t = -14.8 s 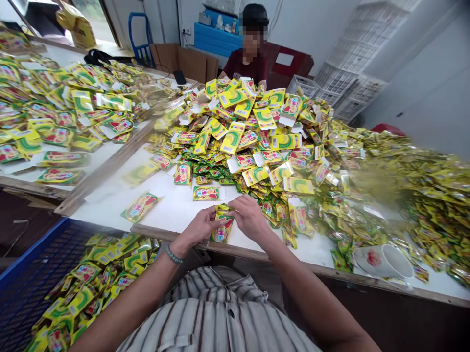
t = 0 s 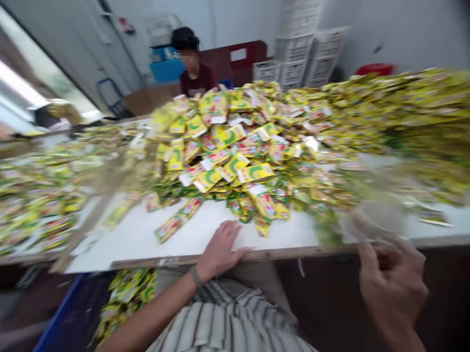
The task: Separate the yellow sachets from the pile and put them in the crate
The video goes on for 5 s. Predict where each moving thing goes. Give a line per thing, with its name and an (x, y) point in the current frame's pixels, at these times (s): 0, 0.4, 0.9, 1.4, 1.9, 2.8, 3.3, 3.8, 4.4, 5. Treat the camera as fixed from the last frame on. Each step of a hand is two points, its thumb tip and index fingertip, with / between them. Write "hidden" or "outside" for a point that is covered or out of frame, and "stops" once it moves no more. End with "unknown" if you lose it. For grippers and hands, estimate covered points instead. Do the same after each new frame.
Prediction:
yellow printed carton: (190, 208) (190, 208) (190, 208) (190, 208) (190, 208) (190, 208) (190, 208) (195, 219) (194, 234) (196, 236)
yellow printed carton: (168, 229) (163, 229) (135, 228) (132, 233) stops
small yellow-green sachets: hidden hidden hidden (168, 195) (190, 223) (199, 212) (203, 215) (199, 209) (195, 214) (190, 218)
left hand: (247, 249)/(243, 229) (171, 232)/(163, 220) (141, 237)/(131, 226) (136, 229)/(133, 223) (190, 220)/(189, 220) (194, 208)/(195, 208) (187, 220)/(185, 203) (189, 222)/(189, 220) (184, 222)/(190, 219) (184, 223)/(191, 219)

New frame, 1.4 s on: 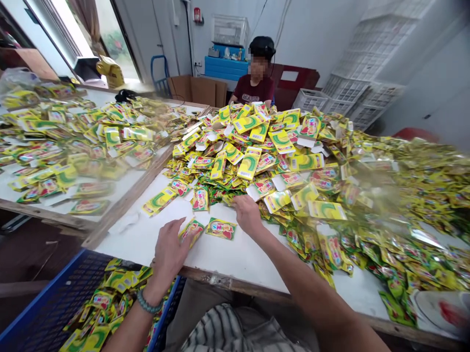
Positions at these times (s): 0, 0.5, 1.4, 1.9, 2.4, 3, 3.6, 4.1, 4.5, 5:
yellow printed carton: (221, 229) (221, 229) (221, 229) (221, 229) (240, 232) (246, 252) (246, 256) (248, 254) (248, 243) (244, 249)
small yellow-green sachets: (231, 200) (259, 245) (266, 234) (270, 239) (269, 231) (267, 236) (263, 240) hidden hidden hidden
left hand: (195, 228)/(188, 218) (264, 243)/(256, 240) (268, 230)/(259, 226) (256, 239)/(252, 217) (252, 241)/(246, 236) (264, 246)/(260, 240) (264, 248)/(262, 241) (267, 246)/(263, 240) (260, 233)/(249, 217) (258, 236)/(245, 224)
right hand: (237, 203)/(232, 205) (262, 244)/(263, 250) (276, 230)/(275, 235) (270, 236)/(269, 239) (273, 231)/(269, 228) (264, 235)/(262, 235) (266, 240)/(260, 237) (264, 244)/(260, 226) (268, 235)/(265, 227) (262, 240)/(256, 229)

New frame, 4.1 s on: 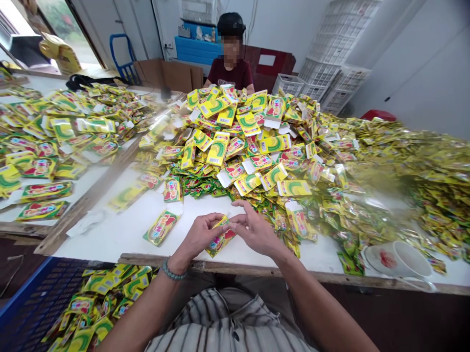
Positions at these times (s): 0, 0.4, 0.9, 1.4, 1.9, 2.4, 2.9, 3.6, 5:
yellow printed carton: (220, 238) (219, 227) (215, 234) (218, 236) (217, 240) (175, 264) hidden hidden hidden
yellow printed carton: (161, 228) (161, 228) (161, 228) (161, 228) (161, 228) (161, 228) (163, 227) (205, 225) (192, 230)
small yellow sachet: hidden hidden hidden hidden hidden hidden (253, 231) (242, 233) (244, 231)
small green sachet: hidden hidden hidden hidden hidden hidden hidden (262, 214) (243, 239)
left hand: (231, 227)/(230, 222) (223, 215)/(215, 202) (221, 218)/(211, 209) (223, 223)/(219, 211) (220, 222)/(220, 214) (187, 247)/(184, 234) (163, 228)/(144, 217) (210, 228)/(204, 219) (246, 230)/(242, 229)
right hand: (229, 225)/(225, 209) (232, 216)/(230, 209) (226, 222)/(221, 212) (228, 222)/(225, 218) (229, 227)/(221, 221) (213, 244)/(206, 241) (255, 231)/(249, 230) (262, 217)/(262, 214) (247, 233)/(245, 232)

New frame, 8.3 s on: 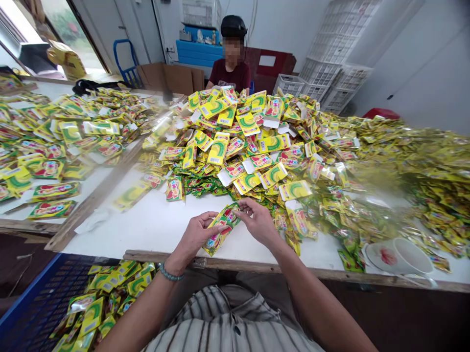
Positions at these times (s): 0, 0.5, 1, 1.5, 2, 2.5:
small green sachet: (234, 211) (225, 216) hidden hidden hidden hidden
left hand: (227, 227)/(224, 218) (226, 225)/(223, 219) (226, 227)/(223, 220) (220, 218)/(214, 205) (214, 215)/(210, 208) (219, 222)/(212, 213)
right hand: (233, 212)/(232, 207) (233, 217)/(227, 218) (225, 226)/(229, 206) (228, 223)/(228, 212) (224, 222)/(221, 211) (226, 221)/(225, 220)

